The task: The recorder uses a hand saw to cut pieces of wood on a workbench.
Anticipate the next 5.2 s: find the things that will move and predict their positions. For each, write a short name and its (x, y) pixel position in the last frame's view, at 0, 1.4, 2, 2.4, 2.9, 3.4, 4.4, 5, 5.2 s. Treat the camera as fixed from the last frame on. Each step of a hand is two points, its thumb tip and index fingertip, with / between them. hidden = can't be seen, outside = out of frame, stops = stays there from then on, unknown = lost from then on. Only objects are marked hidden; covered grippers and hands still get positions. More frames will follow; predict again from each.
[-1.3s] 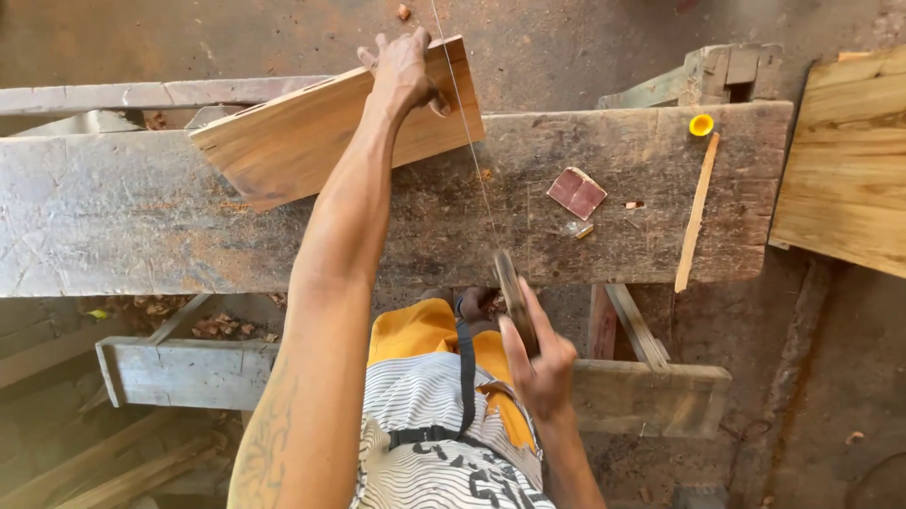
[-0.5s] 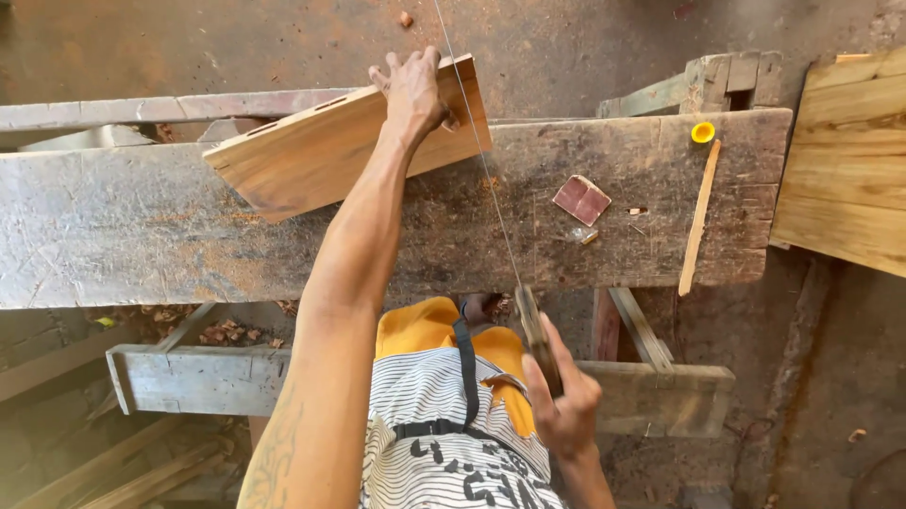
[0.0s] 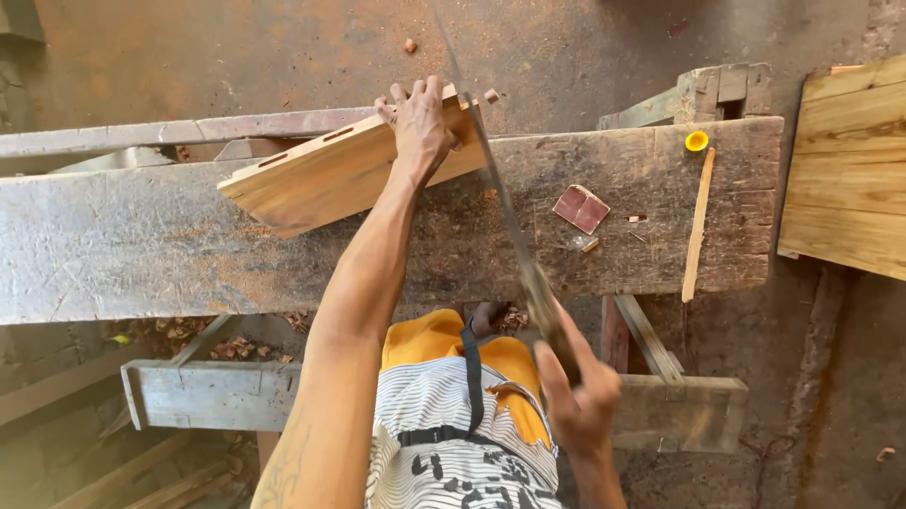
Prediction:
hand saw with wooden handle: (507, 209) (482, 133) (545, 273) (534, 320) (534, 341) (560, 244) (519, 185) (527, 245) (500, 160)
short wooden board with notched ends: (354, 164) (358, 166) (373, 225) (385, 231) (393, 225) (402, 217) (397, 211) (399, 200) (398, 202)
left hand: (428, 124)/(438, 94) (459, 148)/(440, 93) (465, 235)/(463, 182) (465, 242)/(472, 186) (464, 229)/(474, 176) (495, 213)/(504, 176) (471, 165)/(450, 142) stops
right hand: (545, 347)/(560, 303) (506, 243)/(520, 207) (581, 420)/(597, 378) (561, 451)/(577, 408) (566, 491)/(576, 444) (583, 389)/(596, 351) (548, 297)/(562, 264) (564, 377)/(580, 336) (527, 270)/(543, 236)

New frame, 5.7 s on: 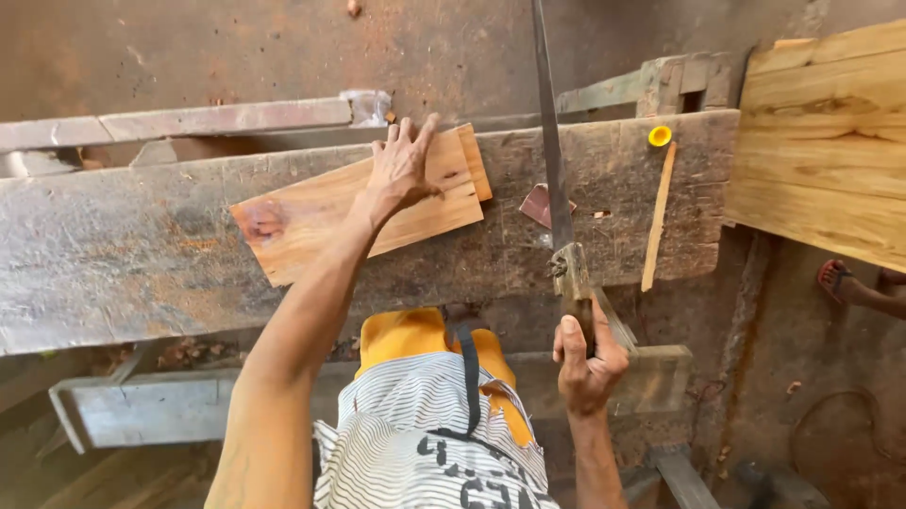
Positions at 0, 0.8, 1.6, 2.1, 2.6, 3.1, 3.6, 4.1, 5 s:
hand saw with wooden handle: (553, 170) (597, 272) (580, 266) (545, 229) (562, 211) (542, 212) (509, 214) (497, 214) (530, 220)
short wooden board with notched ends: (362, 204) (368, 268) (331, 200) (354, 191) (347, 201) (330, 233) (317, 220) (306, 220) (303, 224)
left hand: (441, 203)/(431, 113) (430, 263)/(420, 231) (373, 204)/(397, 167) (426, 218)/(412, 142) (460, 216)/(424, 120) (425, 251)/(421, 170) (411, 207)/(425, 173) (419, 196)/(421, 162) (416, 188)/(414, 164)
right hand: (571, 318)/(583, 285) (603, 417)/(612, 386) (590, 401)/(604, 373) (575, 359)/(591, 327) (574, 348)/(591, 316) (573, 352)/(580, 321) (550, 349)/(553, 318) (535, 352)/(548, 313) (555, 370)/(576, 327)

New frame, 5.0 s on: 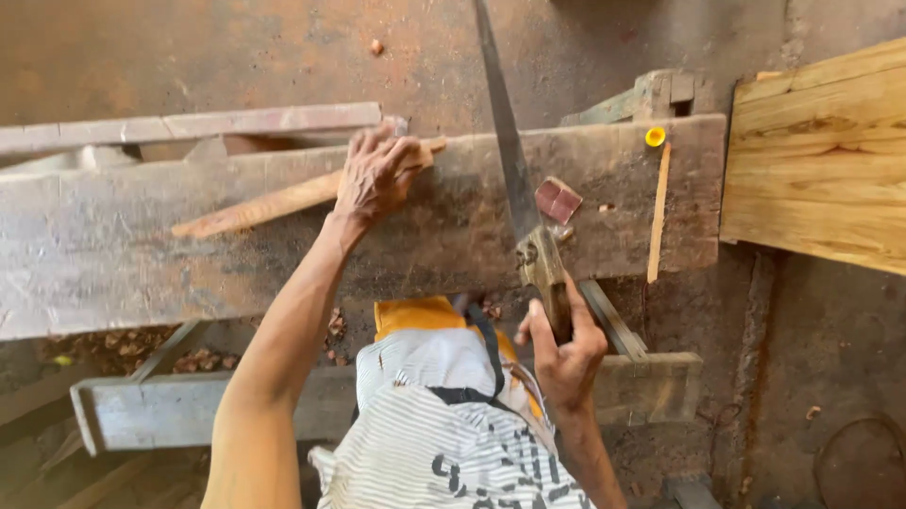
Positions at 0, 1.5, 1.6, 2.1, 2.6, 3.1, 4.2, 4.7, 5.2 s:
hand saw with wooden handle: (512, 163) (459, 201) (459, 203) (483, 205) (458, 192) (458, 196) (501, 303) (447, 181) (473, 270)
left hand: (416, 167)/(415, 141) (410, 164)/(429, 148) (411, 165)/(431, 143) (413, 166)/(423, 150) (410, 166)/(422, 150) (406, 165)/(428, 143) (414, 168)/(424, 155) stops
right hand: (537, 306)/(557, 264) (480, 293)/(491, 261) (481, 293)/(492, 261) (509, 312)/(518, 278) (486, 294)/(495, 261) (482, 298)/(492, 264) (550, 447)/(555, 407) (472, 270)/(483, 240) (512, 404)/(520, 364)

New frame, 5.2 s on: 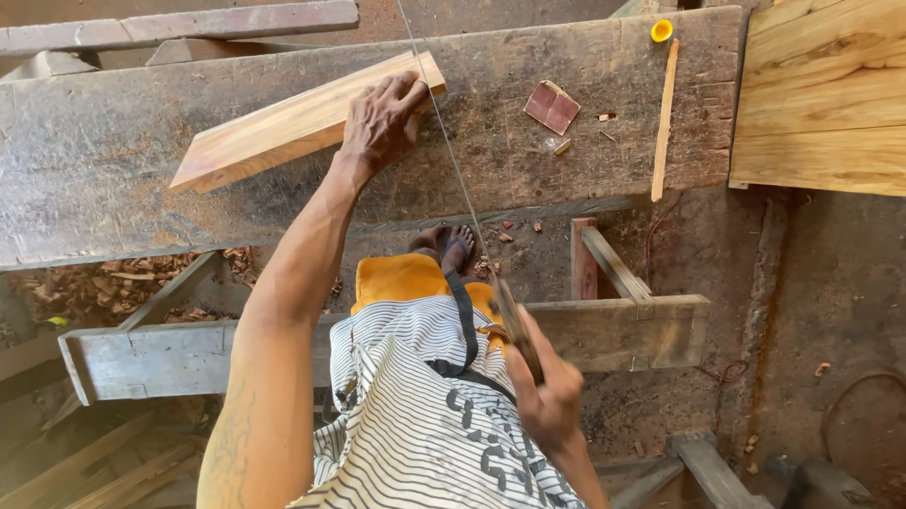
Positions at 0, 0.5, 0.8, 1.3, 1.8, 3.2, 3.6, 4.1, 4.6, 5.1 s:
hand saw with wooden handle: (470, 209) (475, 176) (460, 171) (482, 243) (498, 271) (454, 169) (630, 192) (636, 193) (595, 149) (554, 128)
short wooden board with notched ends: (307, 123) (304, 124) (306, 126) (310, 125) (314, 133) (309, 140) (320, 147) (341, 153) (312, 151) (325, 150)
left hand: (410, 113)/(422, 87) (407, 111)/(415, 94) (408, 116)/(415, 96) (409, 114)/(421, 93) (412, 119)/(419, 98) (403, 112)/(408, 93) (425, 156)/(415, 126) (392, 198)/(380, 105) (283, 91)/(242, 162) (407, 199)/(378, 103)
right hand: (515, 351)/(523, 310) (513, 308)/(526, 266) (499, 296)/(514, 257) (529, 394)/(540, 350) (542, 408)/(557, 363) (495, 295)/(508, 255) (630, 375)/(620, 359) (637, 361)/(615, 368) (615, 313)/(620, 285) (578, 275)/(582, 254)

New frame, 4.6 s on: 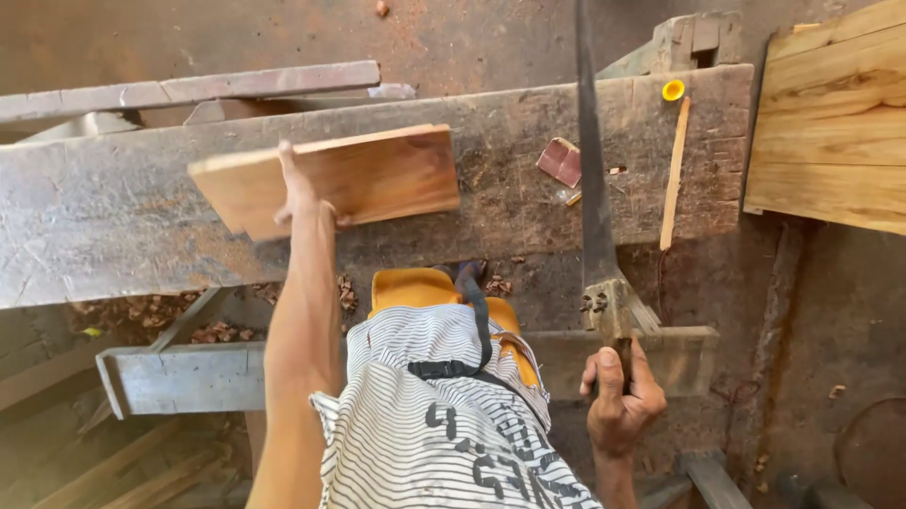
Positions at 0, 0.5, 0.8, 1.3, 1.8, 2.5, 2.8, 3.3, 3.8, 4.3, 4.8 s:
hand saw with wooden handle: (595, 195) (556, 173) (511, 136) (453, 80) (434, 83) (435, 86) (441, 103) (497, 237) (477, 191) (475, 145) (506, 253)
short wooden board with notched ends: (328, 180) (341, 180) (350, 160) (342, 156) (335, 141) (340, 143) (343, 150) stops
left hand: (302, 127)/(263, 189) (417, 225)/(391, 136) (427, 178)/(400, 108) (423, 86)/(424, 100) (422, 82)/(420, 92) (427, 84)/(422, 96) (428, 88)/(426, 101) (428, 87)/(424, 99) (431, 95)/(427, 108) (423, 87)/(426, 101) (432, 92)/(429, 104)
right hand: (611, 351)/(617, 323) (577, 315)/(581, 293) (533, 273)/(553, 247) (478, 170)/(492, 153) (457, 155)/(472, 138) (454, 158)/(471, 137) (462, 180)/(479, 157) (536, 354)/(557, 316) (503, 278)/(523, 250) (498, 231)/(521, 203) (547, 380)/(572, 344)

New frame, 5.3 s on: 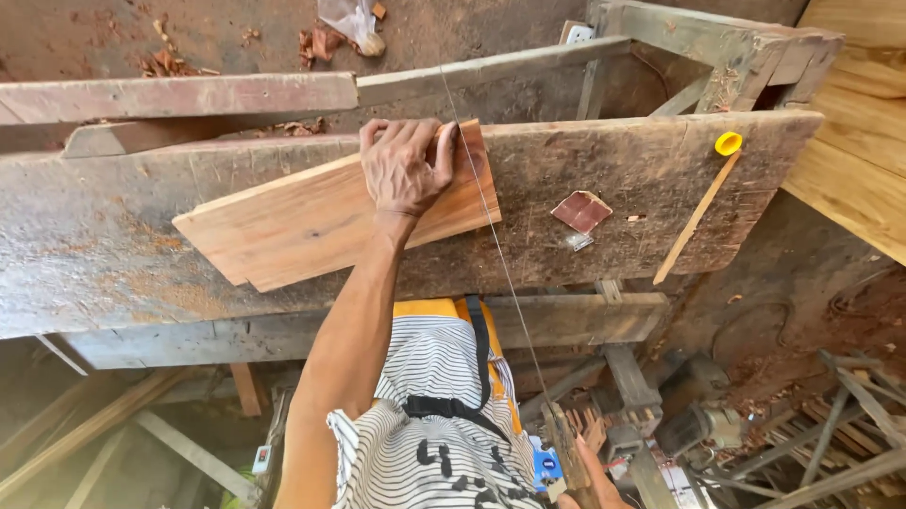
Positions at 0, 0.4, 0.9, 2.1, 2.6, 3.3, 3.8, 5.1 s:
hand saw with wooden handle: (520, 314) (513, 300) (591, 233) (564, 321) (533, 358) (558, 365) (530, 359) (516, 342)
short wooden board with notched ends: (340, 208) (340, 216) (329, 195) (348, 251) (332, 207) (338, 200) stops
left hand: (449, 126)/(439, 131) (446, 124)/(436, 132) (430, 125)/(434, 126) (440, 234)/(441, 176) (427, 190)/(423, 130) (420, 180)/(421, 123) (418, 185)/(419, 129) (399, 166)/(412, 121)
right hand: (561, 489)/(576, 439) (548, 460)/(572, 406) (565, 434)/(571, 394) (584, 427)/(593, 391) (563, 441)/(573, 406) (592, 451)/(600, 419) (561, 436)/(569, 403) (536, 402)/(546, 376)

